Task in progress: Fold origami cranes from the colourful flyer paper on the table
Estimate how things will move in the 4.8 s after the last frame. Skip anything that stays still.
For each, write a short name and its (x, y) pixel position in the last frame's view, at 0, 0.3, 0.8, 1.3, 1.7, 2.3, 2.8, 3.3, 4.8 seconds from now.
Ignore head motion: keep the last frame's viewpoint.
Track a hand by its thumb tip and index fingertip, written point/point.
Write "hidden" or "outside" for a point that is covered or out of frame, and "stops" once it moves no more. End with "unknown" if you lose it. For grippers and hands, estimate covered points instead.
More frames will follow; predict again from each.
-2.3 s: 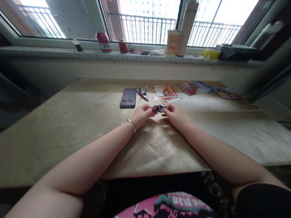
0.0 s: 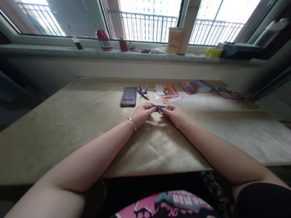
colourful paper crane: (160, 109) (160, 109) (160, 109) (161, 108) (160, 108) (162, 108) (161, 106) (160, 106) (161, 103)
left hand: (158, 108)/(157, 110) (158, 108)/(156, 108) (158, 107)/(156, 109) (159, 106)/(156, 109) (157, 102)/(155, 108) stops
right hand: (160, 108)/(162, 111) (161, 108)/(164, 110) (162, 108)/(164, 108) (162, 107)/(164, 107) (161, 106)/(164, 107) (161, 104)/(161, 108) (163, 101)/(163, 105) stops

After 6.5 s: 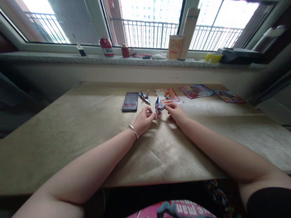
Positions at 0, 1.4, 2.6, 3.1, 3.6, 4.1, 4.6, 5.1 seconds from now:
colourful paper crane: (159, 108) (149, 99) stops
colourful square flyer sheet: (168, 95) (168, 95) (167, 100) (163, 112) (161, 119) (161, 120) (162, 119) (164, 123)
left hand: (156, 113)/(151, 113) (151, 118)/(151, 118) (151, 119)/(151, 118) (153, 119)/(153, 115) (161, 129)/(159, 114) (162, 131)/(158, 116) (158, 123)/(159, 119) (157, 121)/(159, 118)
right hand: (163, 106)/(166, 107) (152, 99)/(154, 94) (167, 104)/(169, 104) (169, 119)/(166, 118) (168, 123)/(163, 123) (167, 126)/(163, 120) (171, 126)/(167, 126) (175, 128)/(176, 131)

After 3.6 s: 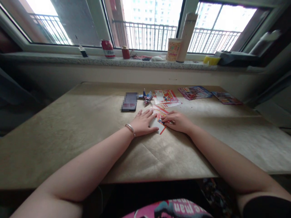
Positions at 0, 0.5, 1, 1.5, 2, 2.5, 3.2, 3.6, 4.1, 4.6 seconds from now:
colourful square flyer sheet: (159, 119) (158, 120) (159, 119) (161, 123) (161, 125) (161, 126) (160, 126) (161, 126) (160, 126) (158, 126)
left hand: (159, 129)/(157, 114) (159, 131)/(156, 117) (156, 123)/(157, 119) (155, 121)/(158, 119) (156, 121)/(157, 112) (158, 125)/(160, 117) (157, 125)/(158, 117) (156, 124)/(159, 118) (156, 124)/(160, 121) (156, 119)/(156, 114)
right hand: (165, 123)/(161, 123) (165, 126)/(161, 121) (168, 126)/(164, 126) (172, 129)/(173, 131) (169, 124)/(171, 127) (168, 122)/(171, 124) (168, 121)/(168, 121) (166, 119)/(166, 120) (164, 121)/(164, 120) (164, 121)/(163, 122)

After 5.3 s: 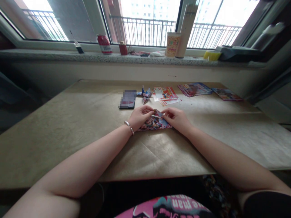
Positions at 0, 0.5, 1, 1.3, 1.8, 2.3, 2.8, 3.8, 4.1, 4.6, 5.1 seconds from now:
colourful square flyer sheet: (156, 122) (155, 122) (155, 121) (157, 121) (161, 120) (161, 117) (162, 116) (159, 114) (159, 114) (161, 114) (162, 115)
left hand: (156, 113)/(154, 112) (155, 113)/(154, 113) (154, 112)/(153, 111) (154, 115)/(155, 110) (157, 120)/(159, 120) (156, 121)/(161, 117) (156, 123)/(159, 121) stops
right hand: (163, 116)/(161, 115) (158, 112)/(157, 113) (156, 112)/(155, 112) (157, 111)/(157, 112) (159, 111)/(159, 111) (160, 108)/(159, 109) (160, 108)/(159, 109) (161, 122)/(162, 120) (161, 122)/(162, 120) (165, 123)/(168, 121) (170, 123)/(174, 122)

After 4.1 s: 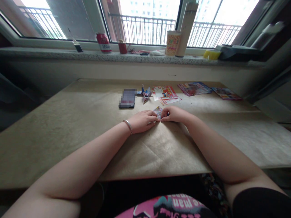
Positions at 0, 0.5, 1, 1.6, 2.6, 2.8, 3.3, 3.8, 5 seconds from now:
right hand: (161, 121)/(162, 119) (164, 122)/(168, 120) (170, 122)/(174, 121) (178, 123)/(181, 121) (164, 117)/(162, 117) (163, 117)/(162, 117) (163, 118)/(162, 117) (164, 118)/(162, 118) (164, 116)/(160, 117)

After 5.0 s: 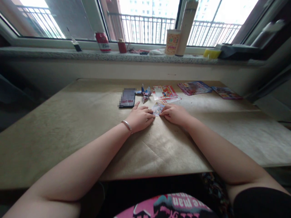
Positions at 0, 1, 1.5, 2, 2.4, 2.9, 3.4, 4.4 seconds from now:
colourful square flyer sheet: (157, 110) (156, 110) (156, 110) (154, 116) (156, 117) (155, 117) (154, 116) (154, 114)
left hand: (154, 119)/(156, 119) (143, 119)/(140, 122) (143, 115)/(141, 116) (150, 121)/(151, 110) (149, 120)/(151, 113) (150, 121)/(152, 113) (150, 123)/(152, 115) (147, 114)/(146, 111)
right hand: (164, 115)/(160, 117) (164, 116)/(160, 117) (164, 115)/(160, 117) (163, 114)/(161, 115) (158, 121)/(159, 110) (158, 131)/(156, 115) (160, 124)/(157, 112) (163, 114)/(163, 113)

